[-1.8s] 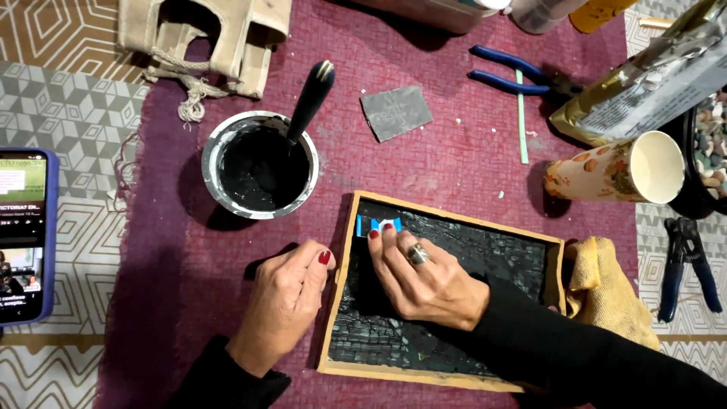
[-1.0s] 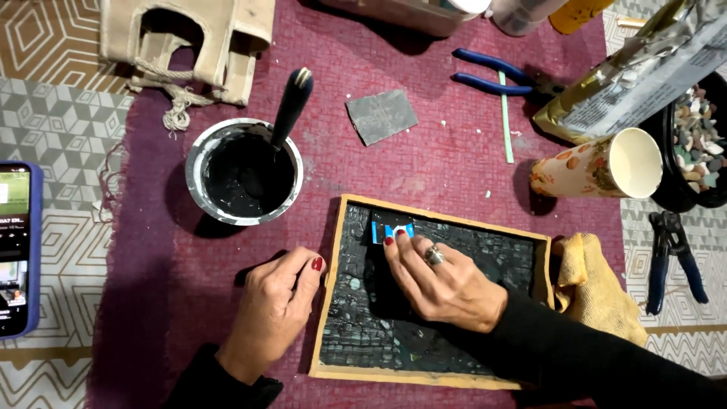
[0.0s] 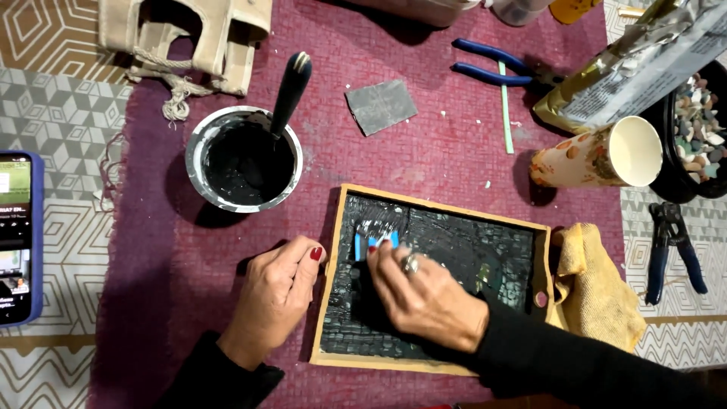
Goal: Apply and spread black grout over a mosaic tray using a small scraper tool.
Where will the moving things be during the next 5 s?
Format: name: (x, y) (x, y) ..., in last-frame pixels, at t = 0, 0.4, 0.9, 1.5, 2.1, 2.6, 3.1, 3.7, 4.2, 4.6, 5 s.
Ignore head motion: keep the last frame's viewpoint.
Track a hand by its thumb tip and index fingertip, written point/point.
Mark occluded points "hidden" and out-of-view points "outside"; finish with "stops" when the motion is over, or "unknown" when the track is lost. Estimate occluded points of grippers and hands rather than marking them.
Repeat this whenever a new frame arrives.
small blue scraper card: (376, 242) (379, 230) (357, 266) (370, 221) (373, 224) (379, 269) (395, 260) (393, 242) (395, 224) (366, 304) (360, 275)
right hand: (388, 266)/(370, 247) (401, 241)/(382, 232) (370, 289)/(351, 275) (377, 242)/(367, 223) (383, 239)/(374, 228) (393, 287)/(383, 278) (411, 291)/(394, 266) (408, 267)/(391, 245) (406, 248)/(395, 227) (387, 340)/(367, 310) (378, 297)/(363, 281)

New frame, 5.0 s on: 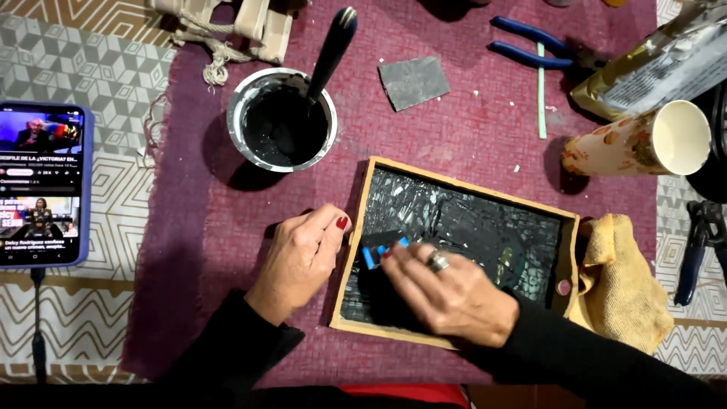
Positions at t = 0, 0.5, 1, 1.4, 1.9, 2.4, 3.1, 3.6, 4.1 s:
small blue scraper card: (384, 249) (386, 289) (457, 239) (507, 249) (514, 236) (435, 201) (385, 176) (381, 179) (388, 177)
wooden mosaic tray: (458, 259) (458, 259) (460, 266) (468, 251) (456, 247) stops
left hand: (340, 222)/(344, 229) (347, 232)/(348, 220) (353, 240)/(361, 212) (397, 175)/(404, 169) (415, 126)/(426, 129) (326, 201)/(360, 207) (322, 218)/(331, 220) stops
right hand: (401, 272)/(387, 255) (416, 314)/(394, 295) (487, 255)/(480, 238) (538, 262)/(530, 218) (532, 253)/(532, 227) (468, 216)/(445, 203) (400, 194)/(391, 187) (398, 205)/(384, 186) (412, 200)/(397, 185)

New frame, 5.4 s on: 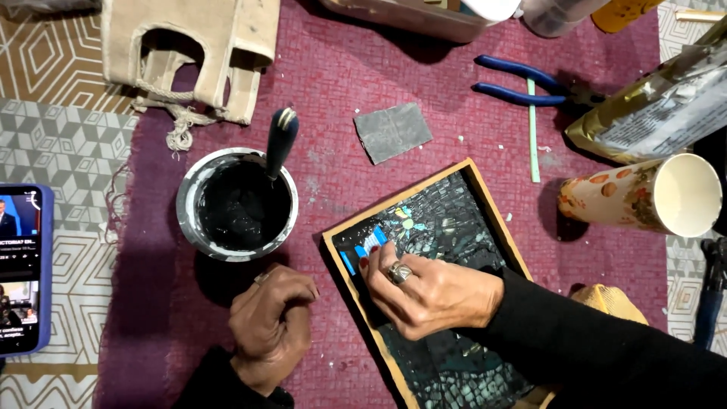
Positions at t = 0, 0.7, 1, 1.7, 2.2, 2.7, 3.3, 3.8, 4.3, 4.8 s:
small blue scraper card: (361, 247) (371, 244) (383, 241) (379, 244) (362, 249) (362, 244) (373, 258) (370, 243) (360, 245) (369, 241)
right hand: (386, 273)/(369, 256) (393, 274)/(377, 255) (402, 269)/(387, 252) (394, 266)/(380, 260) (382, 274)/(370, 266) (381, 275)/(372, 265) (398, 284)/(382, 271) (388, 262)/(378, 257) (377, 268)/(364, 260) (387, 260)/(379, 255)

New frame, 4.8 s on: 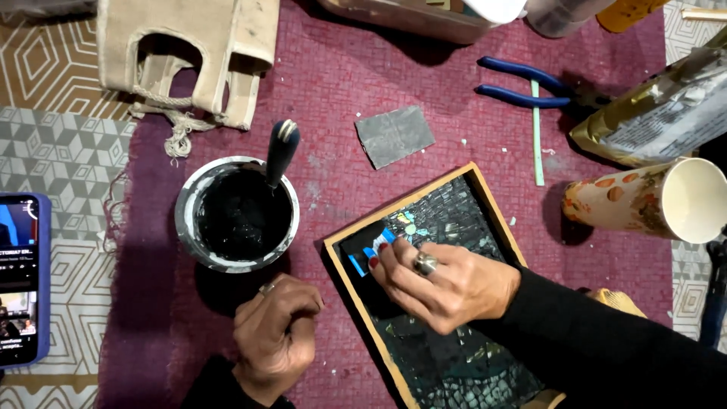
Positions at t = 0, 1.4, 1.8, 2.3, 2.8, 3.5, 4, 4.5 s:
small blue scraper card: (370, 249) (417, 270) (407, 266) (439, 306) (439, 258) (465, 332) (410, 298) (435, 346)
left hand: (303, 312)/(316, 310) (307, 301)/(318, 307) (306, 300)/(318, 308) (307, 298)/(319, 307) (304, 295)/(318, 301) (303, 295)/(321, 302) (302, 285)/(321, 310) (300, 287)/(322, 314)
right hand: (389, 268)/(380, 263) (441, 294)/(425, 284) (428, 292)/(409, 279) (470, 331)/(451, 322) (455, 286)/(443, 274) (496, 365)/(472, 346) (425, 328)/(414, 318) (466, 373)/(447, 363)

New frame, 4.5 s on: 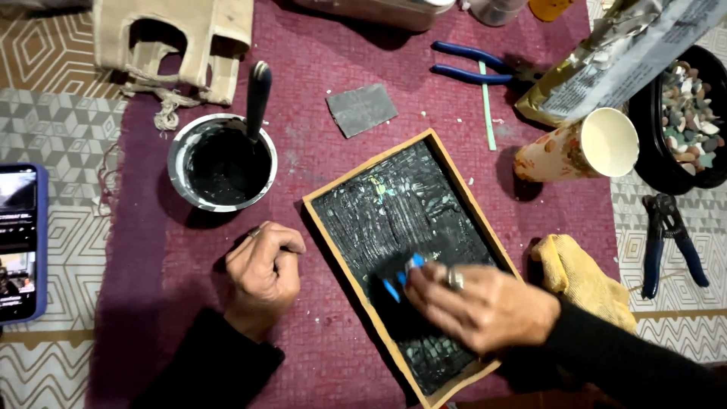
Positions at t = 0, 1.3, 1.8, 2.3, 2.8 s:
small blue scraper card: (401, 275) (452, 283) (484, 223) (530, 231) (506, 253)
left hand: (279, 234)/(299, 256) (328, 280)/(315, 248) (357, 291)/(342, 299) (362, 319)/(329, 264) (376, 307)/(356, 247)
right hand: (427, 293)/(412, 290) (482, 299)/(472, 293) (506, 234)/(501, 225) (545, 237)/(542, 231) (522, 259)/(524, 254)

